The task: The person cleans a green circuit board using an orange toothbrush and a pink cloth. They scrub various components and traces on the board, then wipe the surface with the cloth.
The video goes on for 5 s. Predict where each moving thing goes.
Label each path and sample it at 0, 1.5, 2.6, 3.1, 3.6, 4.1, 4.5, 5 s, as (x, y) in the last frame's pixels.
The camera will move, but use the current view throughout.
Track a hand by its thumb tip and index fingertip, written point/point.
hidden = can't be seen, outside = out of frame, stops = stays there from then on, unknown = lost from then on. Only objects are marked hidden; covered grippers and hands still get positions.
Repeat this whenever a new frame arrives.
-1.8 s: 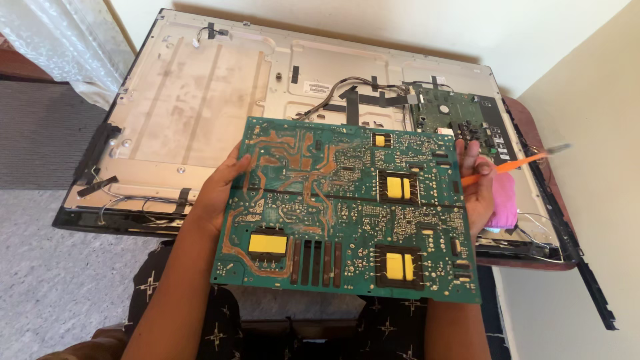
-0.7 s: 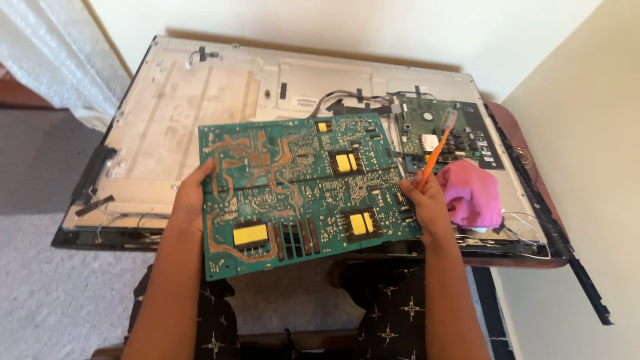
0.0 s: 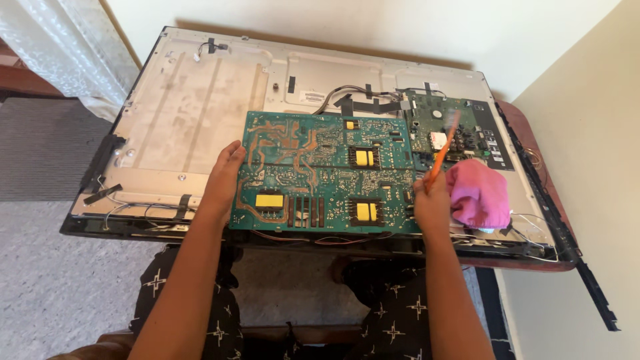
orange toothbrush: (442, 155) (333, 177) (329, 203) (324, 212) (317, 198) (331, 208) (399, 198) (418, 174)
left hand: (241, 147)/(242, 141) (229, 148)/(254, 144) (252, 207)/(240, 179) (248, 207)/(250, 168) (250, 208)/(247, 170) (248, 207)/(246, 169) (249, 207)/(248, 168) (255, 209)/(248, 172)
right hand: (417, 183)/(426, 180) (350, 191)/(335, 176) (351, 211)/(339, 203) (350, 220)/(336, 211) (340, 207)/(329, 200) (358, 218)/(344, 208) (419, 209)/(413, 197) (425, 193)/(422, 187)

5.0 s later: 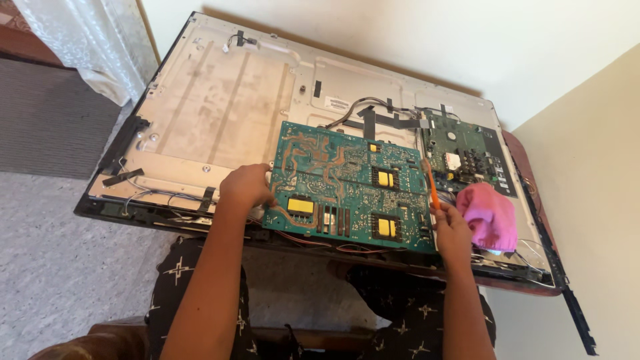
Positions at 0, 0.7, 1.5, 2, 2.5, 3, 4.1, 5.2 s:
orange toothbrush: (433, 190) (424, 193) (405, 192) (384, 172) (391, 169) (386, 171) (413, 181) (421, 182)
right hand: (438, 210)/(434, 203) (437, 211)/(437, 202) (413, 207)/(412, 197) (394, 192)/(391, 177) (399, 193)/(396, 174) (399, 199)/(392, 175) (425, 206)/(418, 187) (430, 206)/(426, 188)

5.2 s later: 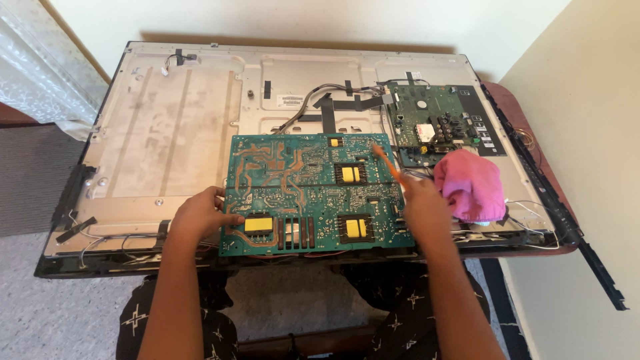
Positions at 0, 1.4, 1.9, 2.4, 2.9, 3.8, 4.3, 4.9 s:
orange toothbrush: (393, 169) (395, 166) (396, 165) (399, 172) (386, 182) (362, 181) stops
right hand: (407, 193)/(400, 174) (410, 189)/(402, 171) (414, 188)/(406, 171) (417, 196)/(409, 178) (413, 203)/(399, 186) (386, 196)/(374, 183) stops

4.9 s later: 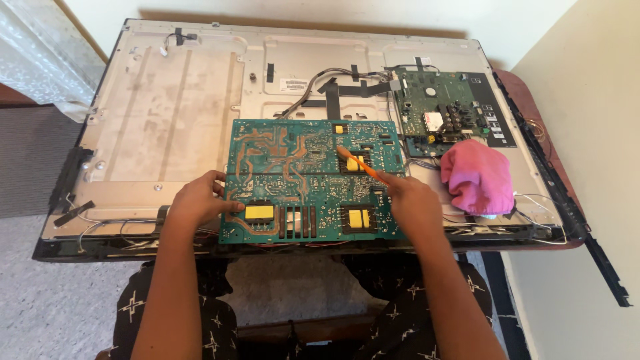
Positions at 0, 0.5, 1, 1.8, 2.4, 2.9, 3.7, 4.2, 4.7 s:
orange toothbrush: (367, 169) (380, 163) (384, 162) (401, 185) (387, 174) (388, 180) (389, 182) (368, 169) (372, 170)
right hand: (389, 189)/(380, 173) (399, 179)/(390, 163) (405, 178)/(397, 163) (424, 191)/(421, 184) (402, 188)/(400, 176) (405, 195)/(403, 182) (406, 196)/(403, 185) (388, 183)/(384, 172) (392, 184)/(387, 173)

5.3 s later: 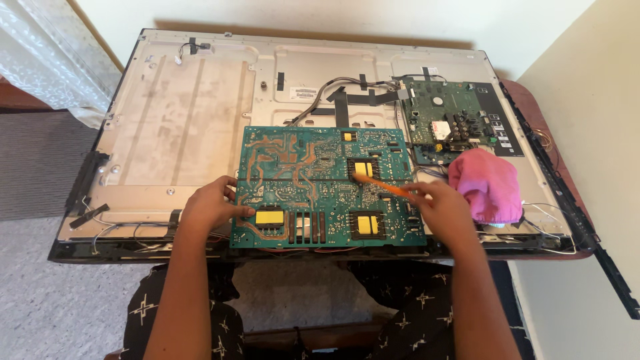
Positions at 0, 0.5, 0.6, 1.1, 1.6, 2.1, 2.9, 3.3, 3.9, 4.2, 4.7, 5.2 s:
orange toothbrush: (390, 187) (389, 196) (389, 211) (403, 195) (391, 196) (366, 208) (416, 217) (423, 193) (410, 203) (423, 218) (441, 203) (434, 179)
right hand: (411, 201)/(406, 190) (412, 208)/(406, 198) (412, 214)/(404, 205) (426, 206)/(421, 196) (410, 200)/(411, 195) (389, 207)/(398, 205) (441, 218)/(442, 214) (441, 199)/(447, 192) (433, 208)/(437, 204) (449, 216)/(451, 211) (466, 209)/(473, 208) (451, 184)/(456, 181)

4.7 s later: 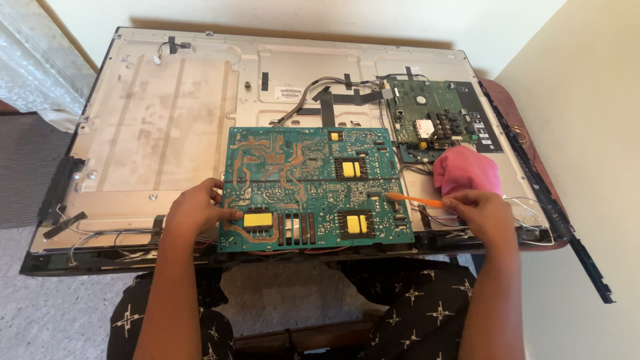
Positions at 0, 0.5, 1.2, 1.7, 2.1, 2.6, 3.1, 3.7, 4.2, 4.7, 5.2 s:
orange toothbrush: (424, 201) (417, 177) (388, 156) (344, 157) (296, 176) (358, 179) (391, 175) (353, 205) (353, 212) (361, 216) (349, 214)
right hand: (448, 206)/(455, 204) (433, 182)/(438, 179) (404, 185)/(394, 162) (359, 179)/(355, 172) (323, 202)/(309, 184) (377, 196)/(372, 184) (416, 193)/(409, 180) (378, 218)/(371, 205) (383, 219)/(373, 209) (384, 223)/(378, 215) (372, 220)/(367, 211)

